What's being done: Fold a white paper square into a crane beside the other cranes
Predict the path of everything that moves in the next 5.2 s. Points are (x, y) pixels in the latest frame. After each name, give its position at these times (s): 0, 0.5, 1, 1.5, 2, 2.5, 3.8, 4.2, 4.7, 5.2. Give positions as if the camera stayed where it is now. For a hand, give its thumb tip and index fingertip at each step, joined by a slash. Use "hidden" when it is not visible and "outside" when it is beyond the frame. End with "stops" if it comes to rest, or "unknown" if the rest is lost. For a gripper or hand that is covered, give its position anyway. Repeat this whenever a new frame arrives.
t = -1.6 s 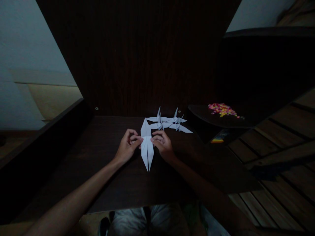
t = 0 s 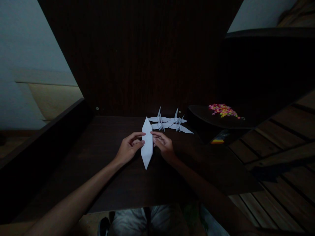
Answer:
partly folded white paper crane: (147, 143) (147, 142) (147, 143) (148, 144) (146, 144) (146, 143) (146, 144) (147, 146) (147, 147) (148, 150)
left hand: (145, 142)/(145, 135) (146, 143)/(142, 135) (144, 141)/(143, 136) (146, 143)/(142, 136) (149, 146)/(149, 141) (148, 145)/(149, 141) (142, 141)/(143, 143) (144, 142)/(139, 136) (148, 142)/(146, 140) (148, 142)/(146, 143)
right hand: (153, 139)/(151, 134) (152, 140)/(153, 138) (149, 143)/(151, 138) (149, 144)/(150, 137) (151, 142)/(151, 141) (149, 144)/(150, 142) (150, 142)/(150, 144) (150, 143)/(153, 138) (148, 144)/(150, 142) (149, 142)/(150, 145)

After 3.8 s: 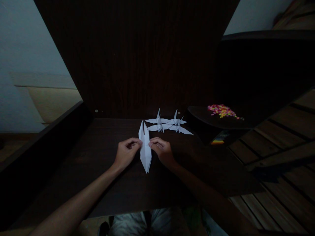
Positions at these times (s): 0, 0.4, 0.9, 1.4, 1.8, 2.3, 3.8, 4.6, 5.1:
partly folded white paper crane: (145, 146) (146, 148) (146, 149) (147, 152) (147, 154) (147, 156) (146, 158) (145, 161) (145, 164)
left hand: (141, 143)/(142, 145) (143, 144)/(138, 138) (147, 144)/(145, 142) (147, 144)/(145, 145) (147, 144)/(147, 145) (148, 145)/(147, 147) (147, 145)/(145, 149) (145, 141)/(143, 146) (142, 139)/(141, 142)
right hand: (149, 144)/(149, 146) (149, 145)/(153, 139) (147, 146)/(149, 144) (148, 144)/(149, 147) (148, 145)/(149, 148) (149, 143)/(149, 147) (148, 145)/(147, 149) (146, 147)/(145, 153) (146, 150)/(146, 155)

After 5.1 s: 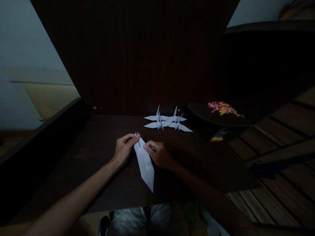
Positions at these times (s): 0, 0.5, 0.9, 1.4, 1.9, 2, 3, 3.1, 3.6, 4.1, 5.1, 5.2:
partly folded white paper crane: (144, 161) (144, 162) (144, 160) (144, 160) (147, 153) (148, 152) (146, 150) (146, 150) (147, 145) stops
left hand: (141, 136)/(140, 139) (135, 131)/(138, 136) (137, 136)/(137, 137) (134, 135)/(136, 136) (142, 137)/(142, 142) (146, 142)/(144, 147) (146, 142)/(140, 136) (145, 142)/(139, 134) (149, 146)/(147, 146) (147, 144)/(143, 136) (143, 144)/(144, 135) (142, 143)/(144, 135)
right hand: (145, 146)/(145, 152) (144, 149)/(144, 154) (145, 146)/(145, 151) (144, 147)/(144, 152) (148, 141)/(148, 146) (150, 139)/(150, 144) (146, 145)/(151, 140) (147, 144)/(152, 139) (148, 142)/(150, 139) (148, 143)/(153, 137) (152, 145)/(149, 137) (152, 144)/(149, 137)

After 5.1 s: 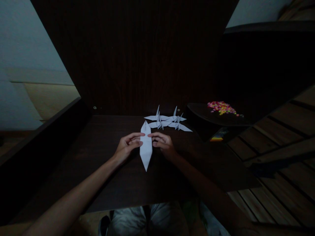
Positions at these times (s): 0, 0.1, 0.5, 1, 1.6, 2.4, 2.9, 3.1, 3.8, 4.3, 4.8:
partly folded white paper crane: (146, 145) (147, 145) (147, 145) (148, 144) (147, 145) (146, 136) (146, 143) (146, 144) (146, 144) (146, 143) (146, 146)

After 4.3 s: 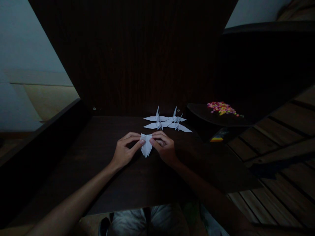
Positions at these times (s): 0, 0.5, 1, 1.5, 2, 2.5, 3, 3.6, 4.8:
partly folded white paper crane: (146, 144) (145, 147) (146, 148) (147, 151) (148, 154) (147, 153) (148, 145) (148, 139) (150, 135)
left hand: (144, 142)/(145, 141) (144, 142)/(143, 135) (143, 144)/(142, 143) (145, 144)/(144, 145) (146, 145)/(148, 146) (145, 142)/(146, 143) (145, 144)/(144, 132) (145, 148)/(144, 132) (146, 143)/(145, 134)
right hand: (150, 140)/(150, 140) (151, 141)/(153, 140) (149, 142)/(150, 135) (149, 142)/(149, 142) (148, 143)/(148, 145) (147, 143)/(147, 140) (148, 141)/(148, 139) (155, 135)/(153, 131) (154, 136)/(153, 131)

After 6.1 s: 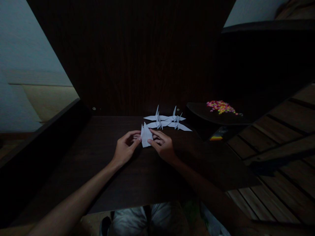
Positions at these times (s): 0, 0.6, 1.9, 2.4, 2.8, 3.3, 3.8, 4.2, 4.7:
partly folded white paper crane: (146, 136) (146, 139) (146, 144) (145, 147) (144, 148) (143, 149) (145, 145) (147, 145) (145, 141)
left hand: (142, 138)/(141, 133) (142, 140)/(141, 138) (143, 141)/(142, 139) (142, 142)/(142, 140) (141, 139)/(140, 138) (140, 137)/(139, 138) (145, 144)/(141, 138) (146, 146)/(141, 144) (143, 141)/(139, 140)
right hand: (148, 141)/(148, 130) (153, 137)/(148, 132) (147, 143)/(150, 139) (146, 146)/(148, 140) (145, 147)/(147, 141) (145, 149)/(146, 142) (147, 144)/(149, 138) (148, 142)/(151, 137) (148, 141)/(150, 135)

